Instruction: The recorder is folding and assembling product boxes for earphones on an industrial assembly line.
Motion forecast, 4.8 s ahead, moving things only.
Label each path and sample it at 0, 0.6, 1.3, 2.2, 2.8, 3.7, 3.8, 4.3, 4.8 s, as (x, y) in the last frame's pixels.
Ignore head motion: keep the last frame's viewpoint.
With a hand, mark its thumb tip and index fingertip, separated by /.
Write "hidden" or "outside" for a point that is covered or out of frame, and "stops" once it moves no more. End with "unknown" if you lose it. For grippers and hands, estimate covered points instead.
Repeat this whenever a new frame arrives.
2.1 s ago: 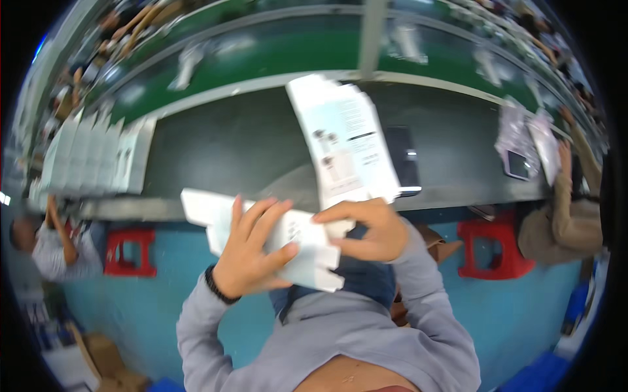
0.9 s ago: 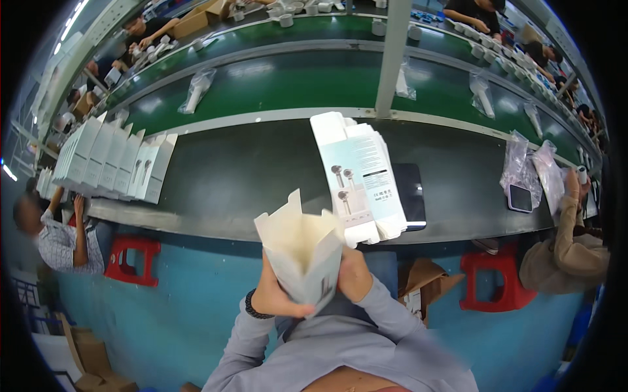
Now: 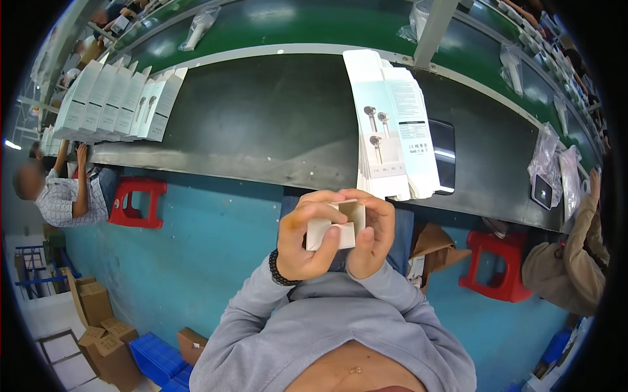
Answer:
white and mint product box: (336, 224) (320, 230) (280, 236) (170, 107) stops
white and mint product box: (391, 129) (391, 129) (391, 129) (391, 129) (296, 146) (298, 217) (299, 219) (356, 226) (354, 235)
left hand: (334, 229)/(315, 200) (351, 283)/(314, 252) (274, 264)/(271, 201) (171, 133)/(140, 140) (315, 207)/(310, 230) (314, 269)/(349, 211) (316, 274)/(349, 210) (312, 293)/(356, 219) (333, 275)/(358, 216)
right hand: (361, 232)/(359, 198) (329, 228)/(331, 201) (308, 263)/(313, 198) (379, 211)/(395, 171) (418, 232)/(406, 205) (361, 221)/(355, 195) (359, 224)/(347, 197) (354, 231)/(342, 216) (349, 225)/(368, 221)

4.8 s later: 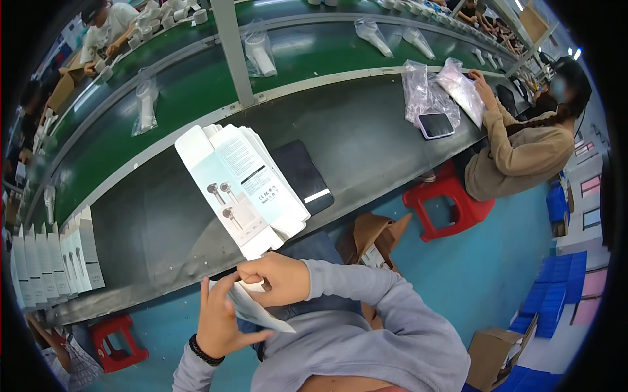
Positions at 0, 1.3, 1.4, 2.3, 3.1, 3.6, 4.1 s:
white and mint product box: (250, 304) (212, 289) (211, 292) (207, 305) (208, 324) (197, 322) (70, 301)
left hand: (271, 334)/(233, 294) (201, 308)/(143, 301) (206, 312)/(154, 312) (248, 353)/(202, 308) (264, 342)/(192, 342) (257, 347)/(167, 337) (104, 357)/(75, 367)
right hand: (248, 294)/(260, 282) (238, 300)/(231, 287) (236, 294)/(231, 284) (230, 325)/(213, 265) (224, 313)/(211, 302) (228, 326)/(208, 273) (257, 280)/(248, 211)

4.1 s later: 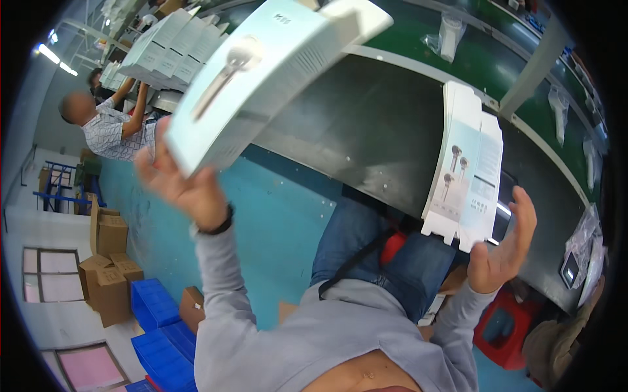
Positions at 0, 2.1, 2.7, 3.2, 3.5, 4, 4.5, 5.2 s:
white and mint product box: (250, 83) (271, 77) stops
white and mint product box: (466, 167) (405, 253) (387, 220) (356, 202) (384, 226) (384, 234) (373, 241) (333, 234)
left hand: (211, 167)/(150, 144) (376, 258)/(406, 218) (366, 208)/(334, 164) (365, 257)/(359, 176) (369, 269)/(365, 203) (388, 248)/(374, 208) (390, 290)/(373, 248) (305, 261)/(297, 191)
right hand: (463, 254)/(512, 207) (452, 296)/(460, 232) (411, 230)/(413, 220) (406, 238)/(407, 196) (384, 259)/(414, 193) (400, 250)/(410, 214) (382, 238)/(386, 212) (366, 283)/(400, 214)

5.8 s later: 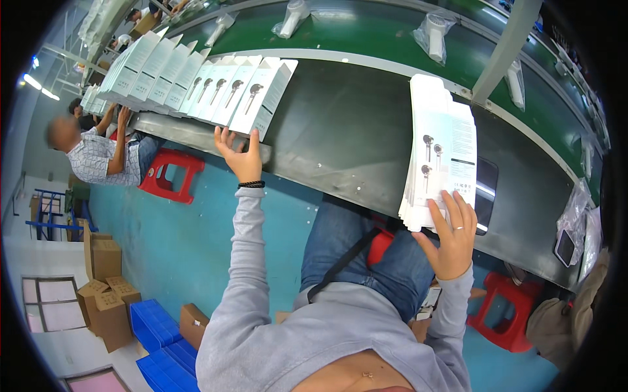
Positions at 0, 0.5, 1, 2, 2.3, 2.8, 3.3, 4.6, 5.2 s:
white and mint product box: (443, 155) (460, 181) (377, 238) (369, 261) (363, 225) (352, 208) (347, 206) (365, 245) (358, 242)
left hand: (257, 133)/(218, 128) (300, 161)/(240, 136) (342, 264)/(372, 246) (338, 285)/(379, 233) (350, 254)/(348, 198) (350, 214)/(309, 175) (344, 262)/(348, 186) (348, 253)/(329, 225) (363, 299)/(350, 252)
right hand: (421, 235)/(434, 204) (461, 243)/(468, 232) (423, 267)/(440, 226) (400, 256)/(396, 231) (399, 272)/(408, 214) (367, 245)/(371, 232) (366, 254)/(378, 213) (362, 255)/(370, 229) (357, 241)/(366, 218)

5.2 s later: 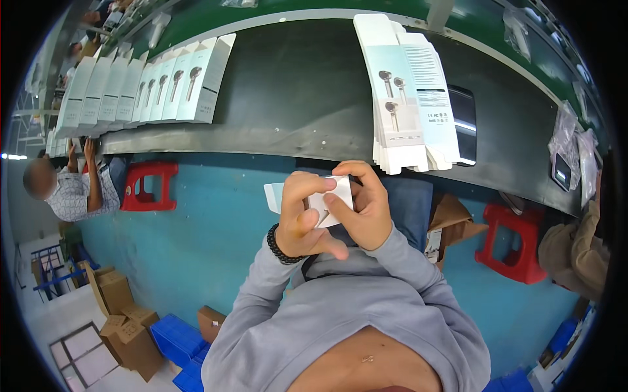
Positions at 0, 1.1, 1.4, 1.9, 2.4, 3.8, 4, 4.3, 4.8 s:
white and mint product box: (326, 201) (255, 197) (228, 85) (222, 79) stops
white and mint product box: (404, 96) (404, 96) (404, 96) (404, 96) (421, 105) (358, 208) (344, 184) (336, 158) (315, 191)
left hand: (350, 263)/(312, 215) (248, 239)/(187, 178) (233, 124)/(201, 114) (228, 115)/(208, 111) (309, 143)/(267, 119) (339, 247)/(383, 188) (328, 208)/(295, 140) (345, 163)/(285, 120) (297, 246)/(310, 141)
right hand: (330, 200)/(333, 173) (340, 244)/(346, 195) (399, 162)/(410, 129) (392, 183)/(405, 141) (469, 214)/(476, 191) (385, 199)/(383, 166) (416, 226)/(384, 157) (348, 190)/(364, 163) (330, 202)/(334, 169)

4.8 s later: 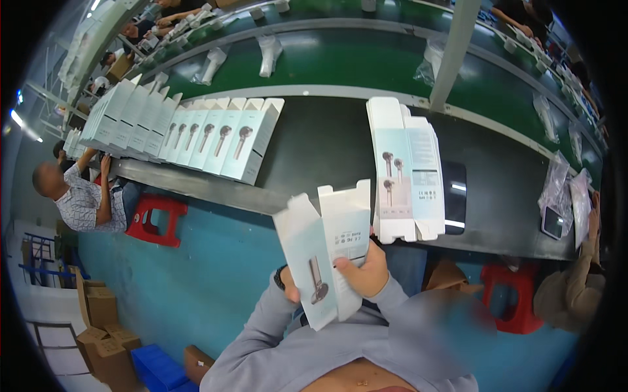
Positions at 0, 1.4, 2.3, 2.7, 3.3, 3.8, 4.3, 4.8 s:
white and mint product box: (324, 253) (322, 264) (300, 263) (168, 153) (159, 131) (153, 138) stops
white and mint product box: (404, 171) (404, 171) (404, 171) (404, 171) (404, 171) (404, 171) (358, 227) (331, 237)
left hand: (306, 295)/(323, 211) (345, 286)/(305, 260) (315, 297)/(305, 231) (156, 193)/(121, 176) (160, 152)/(135, 164) (182, 154)/(152, 155) (351, 277)/(347, 283) (324, 294)/(347, 261)
right hand: (335, 263)/(340, 236) (337, 262)/(335, 252) (317, 290)/(324, 236) (375, 281)/(383, 234) (385, 259)/(402, 223) (413, 252)/(412, 229) (418, 291)/(414, 278) (391, 259)/(392, 255)

